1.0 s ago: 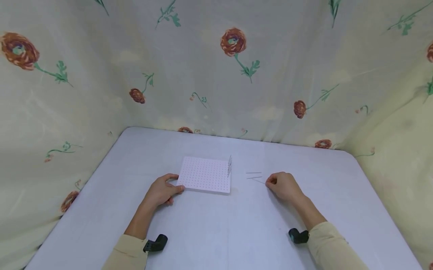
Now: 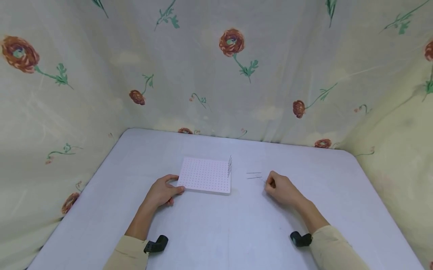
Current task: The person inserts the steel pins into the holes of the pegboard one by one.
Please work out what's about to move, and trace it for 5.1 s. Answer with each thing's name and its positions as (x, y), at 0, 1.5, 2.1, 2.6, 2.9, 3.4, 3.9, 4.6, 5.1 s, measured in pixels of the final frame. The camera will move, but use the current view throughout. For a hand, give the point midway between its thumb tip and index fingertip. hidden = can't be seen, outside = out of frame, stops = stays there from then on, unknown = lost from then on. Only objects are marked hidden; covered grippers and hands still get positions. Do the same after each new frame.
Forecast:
thin steel pin: (262, 180) (242, 170) (233, 172) (230, 175) stops
right hand: (269, 182) (248, 160) (240, 165) (237, 169) (236, 169) (235, 170) (236, 171) (261, 164) (277, 167)

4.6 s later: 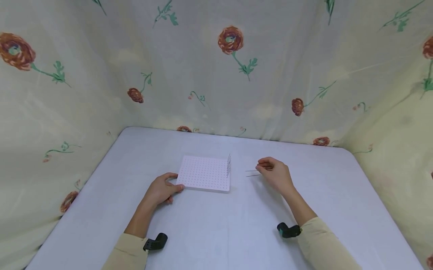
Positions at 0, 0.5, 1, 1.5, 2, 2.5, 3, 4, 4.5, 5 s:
thin steel pin: (253, 175) (253, 175) (253, 175) (253, 175) (253, 175) (253, 176) (253, 174) (247, 166) (244, 169) (236, 173)
right hand: (260, 163) (276, 166) (276, 171) (272, 174) (265, 173) (262, 172) (262, 172) (256, 166) (250, 163) (242, 167)

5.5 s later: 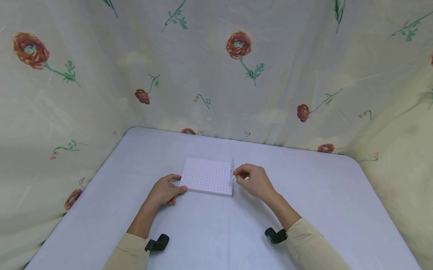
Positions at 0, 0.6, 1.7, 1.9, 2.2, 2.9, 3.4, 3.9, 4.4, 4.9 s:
right hand: (240, 174) (239, 175) (240, 176) (238, 176) (235, 175) (247, 174) (274, 172) (273, 175) (268, 173) (265, 173)

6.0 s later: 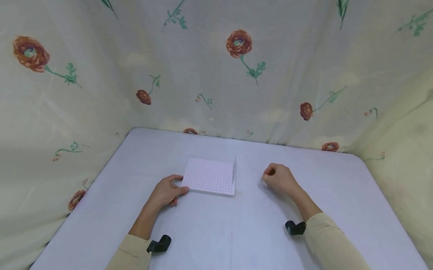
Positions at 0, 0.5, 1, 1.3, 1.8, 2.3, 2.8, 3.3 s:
thin steel pin: (259, 176) (252, 166) (249, 167) (252, 171) (245, 174) (237, 178) (234, 180) (233, 181)
right hand: (267, 174) (262, 165) (260, 163) (258, 162) (251, 163) (242, 170) (239, 174) (238, 174)

